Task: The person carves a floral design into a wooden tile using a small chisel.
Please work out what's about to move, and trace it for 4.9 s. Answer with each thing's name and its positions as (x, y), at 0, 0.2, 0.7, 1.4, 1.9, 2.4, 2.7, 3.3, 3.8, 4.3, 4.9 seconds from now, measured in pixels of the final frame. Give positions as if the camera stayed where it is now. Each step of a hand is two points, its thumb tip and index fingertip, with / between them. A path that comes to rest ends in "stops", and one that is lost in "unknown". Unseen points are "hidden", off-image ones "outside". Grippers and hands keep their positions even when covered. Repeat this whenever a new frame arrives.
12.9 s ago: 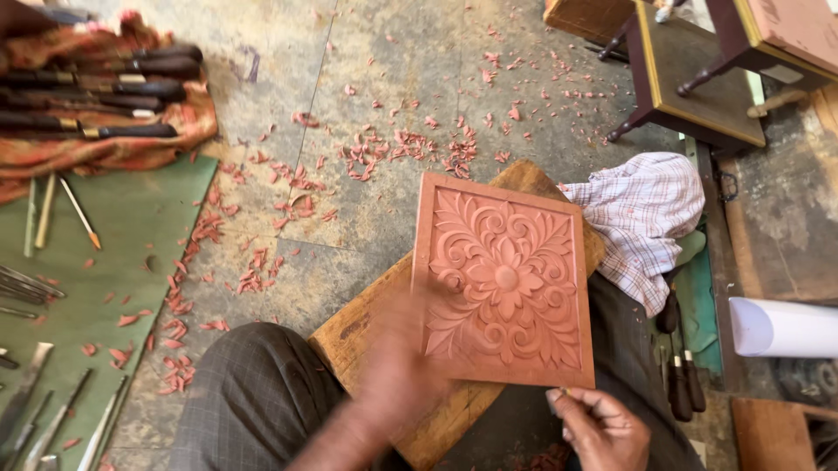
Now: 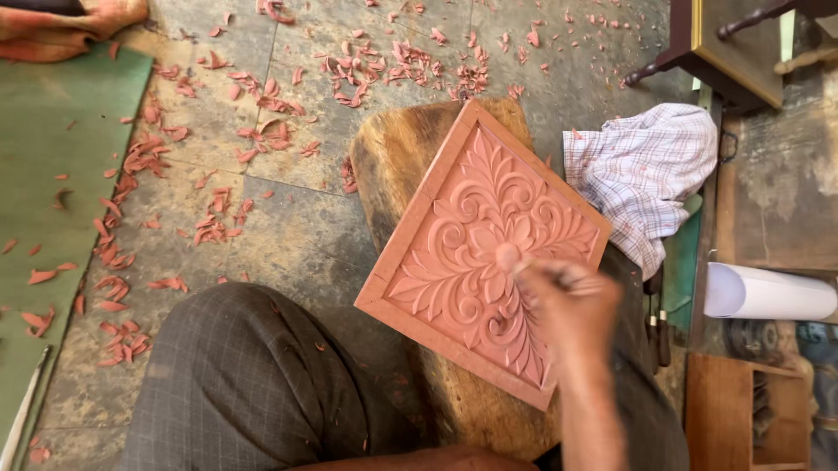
carved reddish square tile: (492, 255) (492, 255) (492, 255) (492, 255) (492, 255) (492, 255) (492, 255) (492, 255) (516, 230) (493, 250) (487, 256)
small folded piece of sandpaper: (520, 270) (579, 284) (547, 382) (546, 392) (546, 401) (557, 405) (563, 389) (562, 359) (548, 383) (545, 360) (530, 355)
left hand: outside/(499, 462) outside/(496, 455) outside/(510, 460) (527, 358)/(511, 342) (457, 455)/(433, 454) (467, 460)/(443, 454) outside/(437, 458) (415, 404)/(373, 381) (432, 243)/(421, 254) (403, 353)/(407, 363) outside
right hand: (535, 276)/(537, 275) (584, 281)/(592, 275) (553, 378)/(555, 370) (551, 393)/(556, 385) (549, 402)/(554, 392) (563, 404)/(564, 395) (571, 390)/(574, 381) (569, 357)/(572, 356) (554, 382)/(557, 378) (552, 359)/(556, 354) (538, 349)/(538, 344)

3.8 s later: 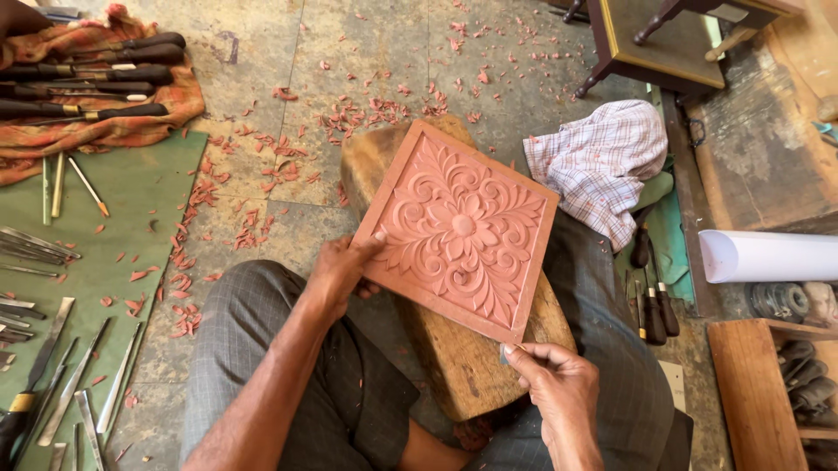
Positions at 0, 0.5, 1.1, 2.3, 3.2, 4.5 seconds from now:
carved reddish square tile: (461, 226) (447, 247) (443, 254) stops
small folded piece of sandpaper: (505, 353) (498, 332) (487, 331) (486, 339) (492, 331) (489, 333)
worn wooden support block: (456, 263) (440, 274) (429, 274) stops
left hand: (381, 240)/(379, 254) (369, 332)/(377, 345) outside/(459, 457) outside/(465, 460) outside/(465, 465) (482, 468)/(464, 456)
right hand: (509, 351)/(516, 349) (503, 329)/(510, 326) (494, 324)/(494, 320) (493, 330)/(496, 330) (495, 325)/(499, 320) (493, 324)/(496, 320)

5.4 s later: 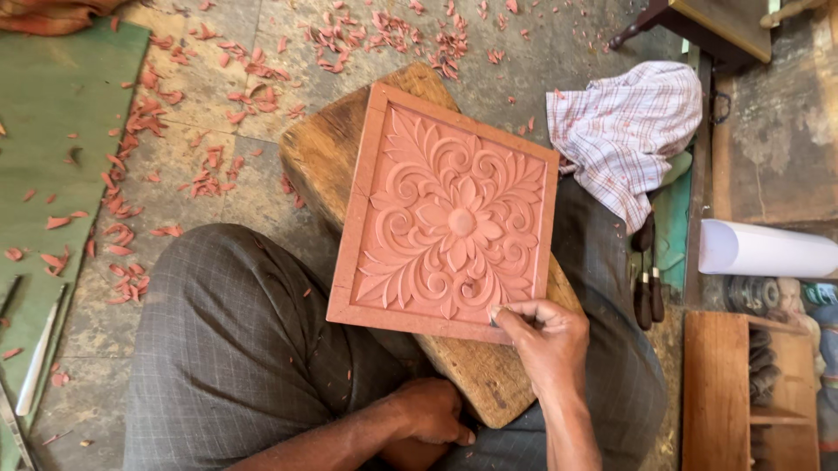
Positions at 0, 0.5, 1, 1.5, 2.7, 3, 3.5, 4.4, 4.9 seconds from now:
small folded piece of sandpaper: (494, 315) (497, 310) (496, 308) (498, 300) (498, 287) (500, 287) (496, 308) stops
right hand: (503, 309)/(505, 306) (503, 302)/(506, 298) (507, 300)/(508, 296) (507, 294)/(510, 291) (502, 284)/(504, 283) (502, 284)/(506, 278) (504, 295)/(505, 292) (503, 302)/(506, 299) (501, 304)/(505, 304)

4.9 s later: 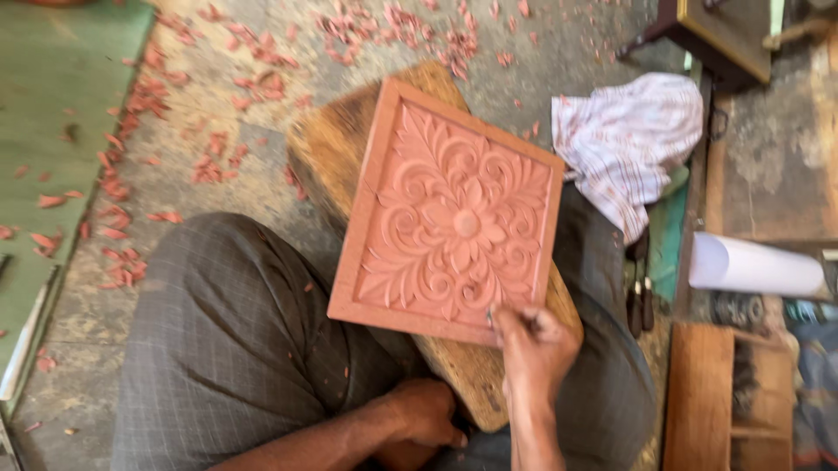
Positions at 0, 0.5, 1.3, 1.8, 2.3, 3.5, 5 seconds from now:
small folded piece of sandpaper: (491, 317) (494, 311) (498, 316) (495, 320) (497, 310) (505, 320) (504, 297)

